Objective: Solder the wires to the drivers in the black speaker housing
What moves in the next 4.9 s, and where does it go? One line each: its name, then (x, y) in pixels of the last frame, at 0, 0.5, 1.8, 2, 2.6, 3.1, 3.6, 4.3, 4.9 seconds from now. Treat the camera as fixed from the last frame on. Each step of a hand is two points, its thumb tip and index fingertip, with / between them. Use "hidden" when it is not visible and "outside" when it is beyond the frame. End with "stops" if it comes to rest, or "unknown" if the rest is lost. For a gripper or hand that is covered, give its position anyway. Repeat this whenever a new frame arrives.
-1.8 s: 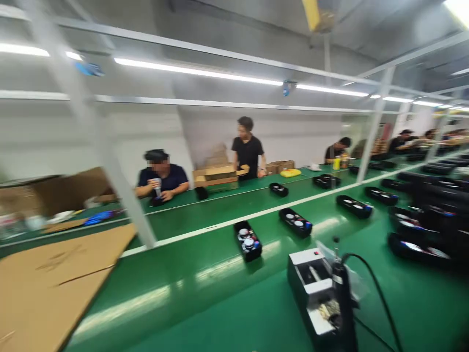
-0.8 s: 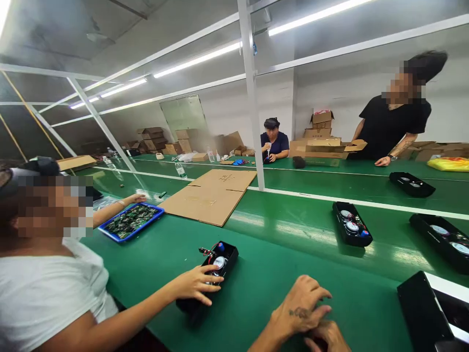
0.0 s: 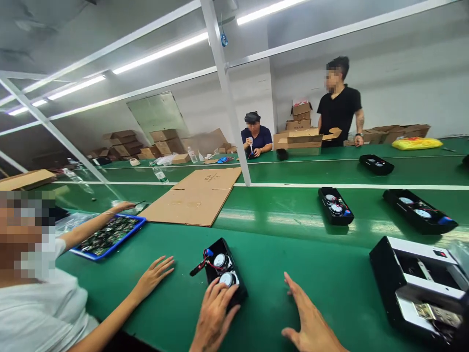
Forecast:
black speaker housing with two drivers: (224, 274) (297, 290) (320, 295) (322, 298) (321, 297) (320, 284) (321, 285) (322, 296) (331, 284)
left hand: (229, 300)/(236, 286) (289, 323)/(298, 311) (293, 291)/(296, 285) (298, 314)/(305, 302) (295, 312)/(309, 311) (306, 301)/(298, 290) (307, 304)/(299, 293) (308, 309)/(304, 305) (317, 297)/(314, 298)
right hand: (286, 327)/(286, 278) (324, 325)/(325, 273) (322, 307)/(310, 306) (323, 318)/(314, 318) (328, 334)/(315, 328) (315, 299)/(307, 285) (310, 299)/(303, 288) (459, 306)/outside (449, 280)/(466, 288)

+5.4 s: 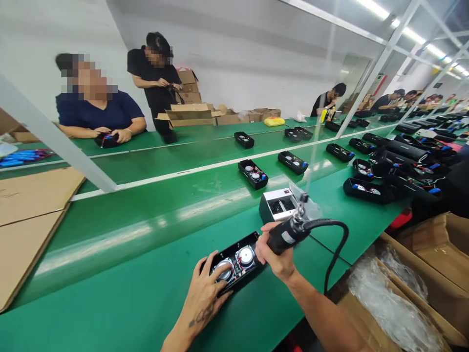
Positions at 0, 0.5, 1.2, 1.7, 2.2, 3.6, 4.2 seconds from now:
black corded electric screwdriver: (282, 238) (272, 240) (278, 238) (305, 217) (254, 257) (264, 260) (249, 262)
left hand: (227, 284)/(227, 286) (228, 286)/(227, 285) (227, 283)/(227, 285) (229, 284)/(226, 286) (235, 290)/(235, 283) stops
right hand: (259, 242)/(264, 231) (249, 244)/(254, 236) (256, 243)/(262, 231) (286, 218)/(293, 217) (225, 268)/(233, 251) (232, 267)/(241, 254) (222, 272)/(231, 260)

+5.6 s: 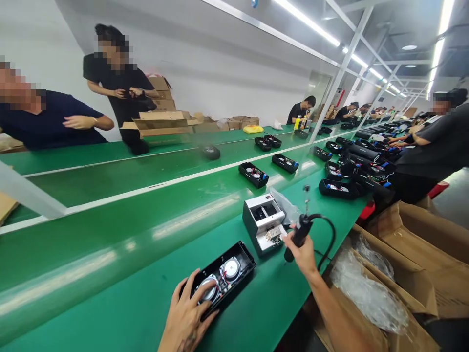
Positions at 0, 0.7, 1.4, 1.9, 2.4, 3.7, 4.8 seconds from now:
black corded electric screwdriver: (298, 238) (293, 223) (280, 243) (232, 272) (228, 285) (290, 231) (290, 231)
left hand: (217, 301)/(213, 306) (216, 300)/(212, 308) (222, 308)/(213, 310) (224, 307)/(222, 301) (218, 305)/(224, 291) (202, 292)/(203, 281) (212, 308)/(209, 311)
right hand: (285, 234)/(291, 228) (277, 225)/(281, 217) (256, 252)/(260, 238) (200, 294)/(207, 272) (193, 307)/(203, 290) (276, 257)/(287, 239) (236, 293)/(234, 294)

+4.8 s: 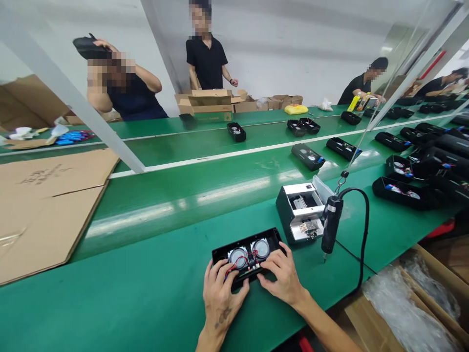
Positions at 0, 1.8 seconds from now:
black speaker housing with two drivers: (248, 257) (231, 180)
left hand: (241, 272)/(240, 274) (241, 239)/(242, 237)

